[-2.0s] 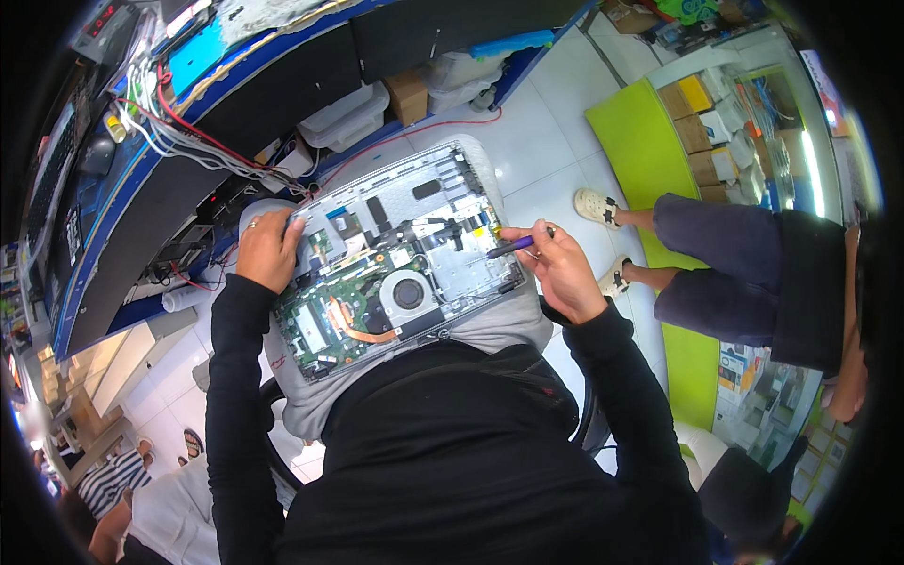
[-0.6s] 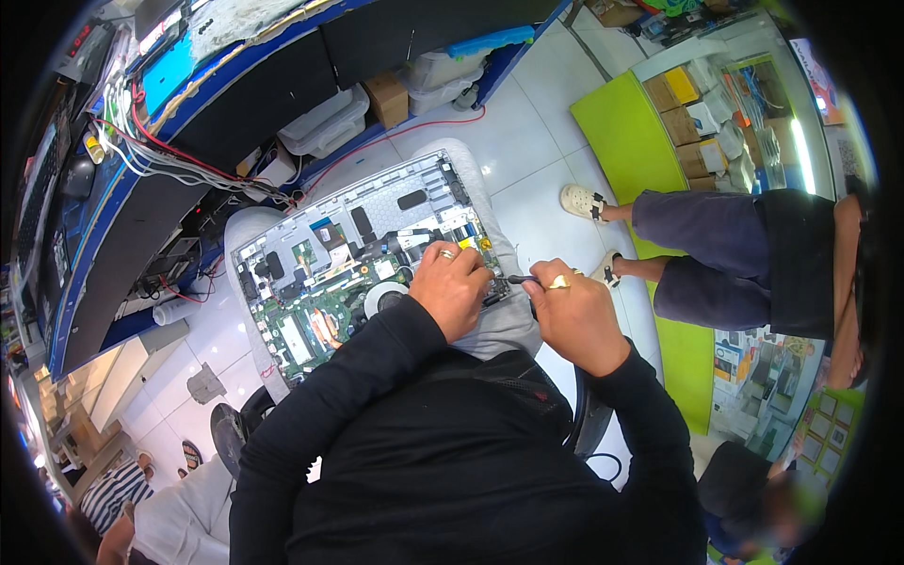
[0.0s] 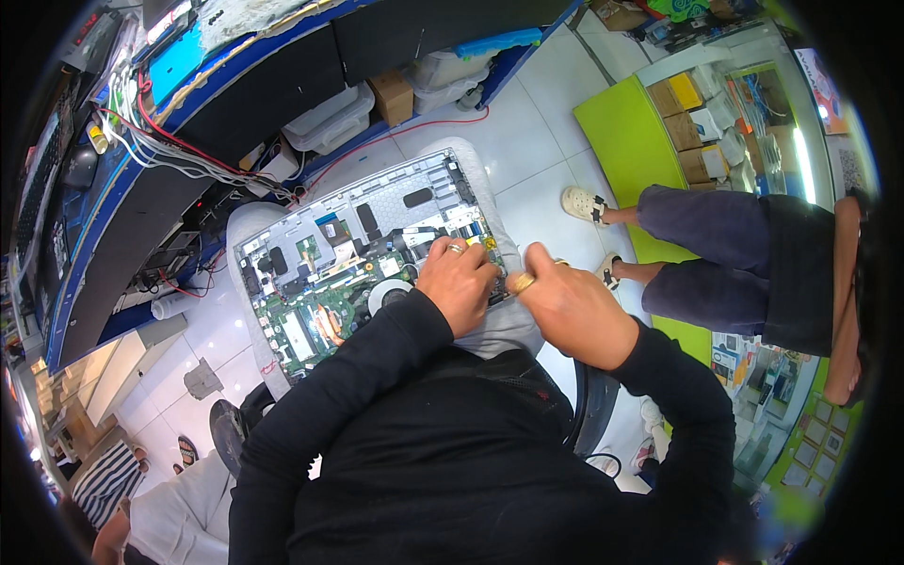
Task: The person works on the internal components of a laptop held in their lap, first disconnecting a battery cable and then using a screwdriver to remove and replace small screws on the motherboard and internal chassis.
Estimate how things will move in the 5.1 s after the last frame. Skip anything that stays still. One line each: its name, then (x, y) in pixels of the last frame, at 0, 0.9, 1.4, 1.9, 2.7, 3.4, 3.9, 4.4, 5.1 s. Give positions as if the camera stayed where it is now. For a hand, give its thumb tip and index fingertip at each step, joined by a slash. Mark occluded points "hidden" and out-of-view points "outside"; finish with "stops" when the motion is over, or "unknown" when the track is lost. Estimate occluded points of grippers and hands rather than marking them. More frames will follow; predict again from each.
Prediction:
purple-handled screwdriver: (510, 284) (523, 277) (520, 278) (524, 276) (523, 278) (519, 252) (511, 246) (519, 247) (525, 292)
left hand: (484, 285)/(494, 274) (499, 284)/(497, 274) (499, 286)/(499, 275) (499, 287)/(499, 275) (498, 283)/(498, 275) (306, 14)/(300, 8) outside outside (480, 302)/(485, 286)
right hand: (529, 293)/(533, 285) (528, 295)/(537, 280) (532, 290)/(536, 280) (529, 289)/(540, 275) (541, 288)/(541, 279) (535, 262)/(539, 255) (526, 256)/(531, 247) (534, 256)/(543, 247) (534, 298)/(541, 284)

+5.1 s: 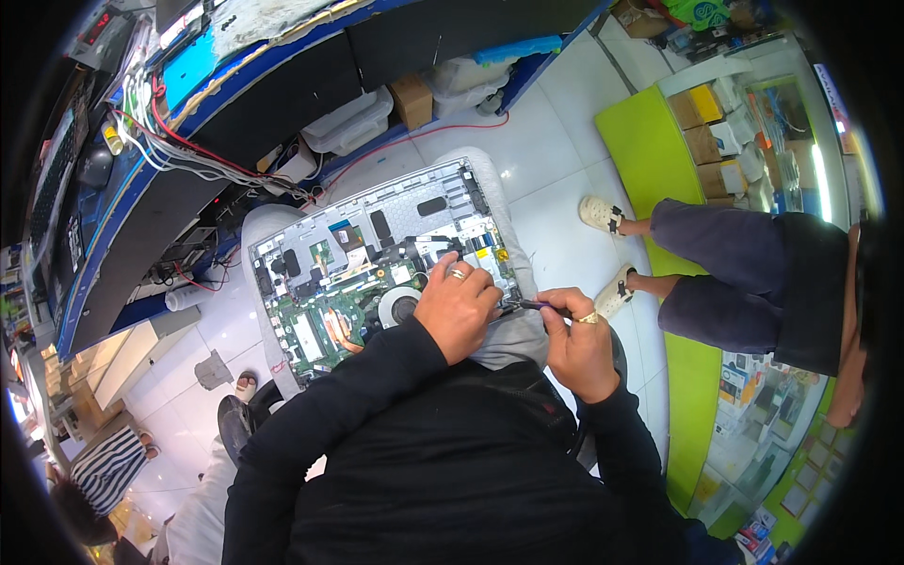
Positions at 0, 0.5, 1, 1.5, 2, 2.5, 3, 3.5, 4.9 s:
purple-handled screwdriver: (535, 305) (534, 309) (525, 311) (526, 304) (522, 308) (526, 308) (550, 283) (554, 253) (484, 271)
left hand: (491, 312)/(497, 296) (495, 309)/(498, 301) (495, 305)/(504, 296) (499, 303)/(504, 295) (501, 304)/(507, 292) (503, 306)/(508, 293) (492, 284)/(494, 274) outside (366, 281)/(361, 277)
right hand: (544, 311)/(551, 297) (541, 316)/(547, 311) (529, 329)/(536, 322) (548, 315)/(553, 305) (534, 323)/(538, 308) (538, 325)/(543, 319) (571, 293)/(576, 286) (574, 258)/(575, 257) (489, 280)/(496, 281)

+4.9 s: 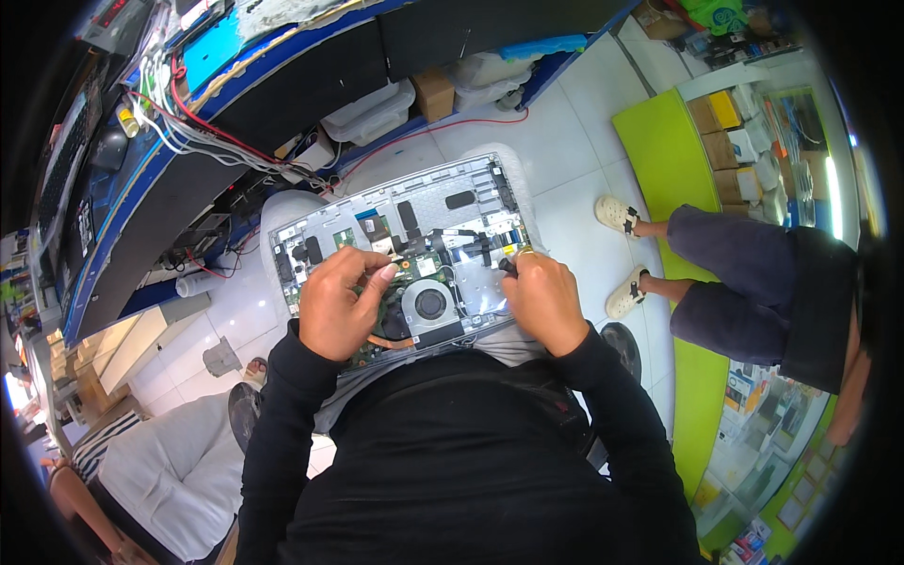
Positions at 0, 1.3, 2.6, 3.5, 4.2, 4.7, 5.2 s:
purple-handled screwdriver: (507, 267) (512, 269) (518, 264) (524, 257) (579, 201) hidden hidden
black ribbon cable with connector: (468, 236) (468, 236) (466, 235) (468, 234) (505, 184) outside outside
left hand: (391, 273)/(386, 269) (461, 315)/(466, 309) (440, 274)/(443, 259) (439, 256)/(441, 243) (391, 289)/(386, 267) (400, 300)/(395, 277) (400, 305)/(394, 279)
right hand: (511, 276)/(518, 277) (510, 277)/(520, 273) (509, 274)/(519, 265) (511, 263)/(521, 265) (564, 209)/(575, 201) outside unknown

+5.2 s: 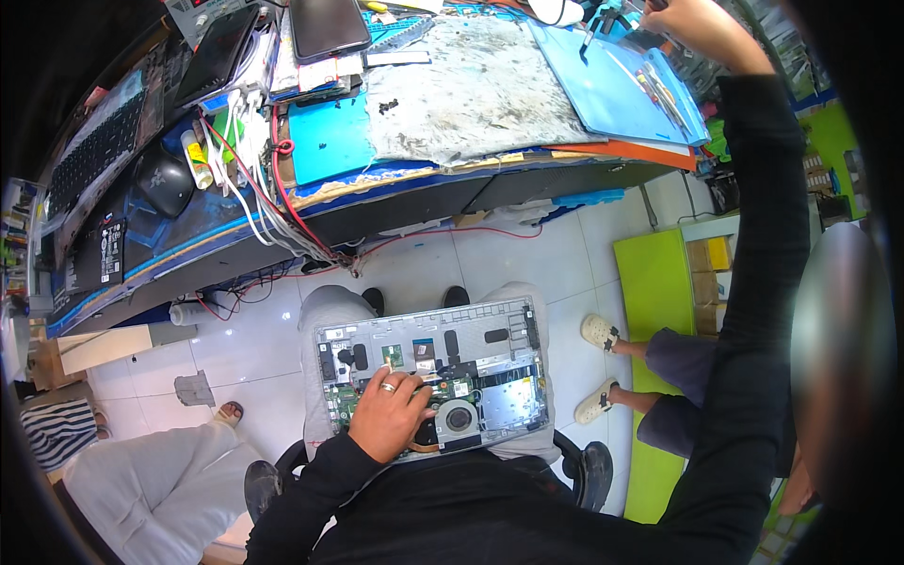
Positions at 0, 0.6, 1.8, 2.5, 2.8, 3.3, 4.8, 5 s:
black ribbon cable with connector: (602, 24) hidden (633, 70) (639, 76) (641, 75) (639, 70) outside outside
right hand: (646, 14)/(650, 8) outside (639, 79)/(650, 71) (633, 80)/(645, 78) (640, 83)/(651, 83) (641, 84)/(651, 82) (403, 5)/(398, 0) (393, 3)/outside

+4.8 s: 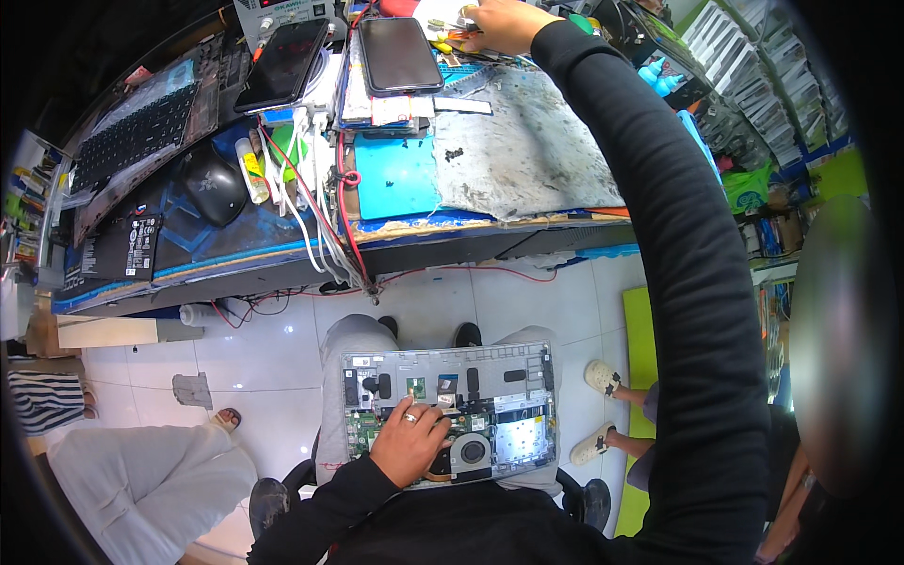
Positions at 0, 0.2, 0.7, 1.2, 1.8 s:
purple-handled screwdriver: hidden hidden hidden (610, 390) (561, 438)
left hand: (445, 444)/(446, 423) (445, 444)/(445, 422) (443, 444)/(446, 423) (435, 435)/(441, 419) (337, 391)/(333, 370)
right hand: (462, 46)/(458, 40) (456, 44)/(443, 22) (593, 51)/(589, 24) (596, 395)/(600, 391) (551, 444)/(554, 436)

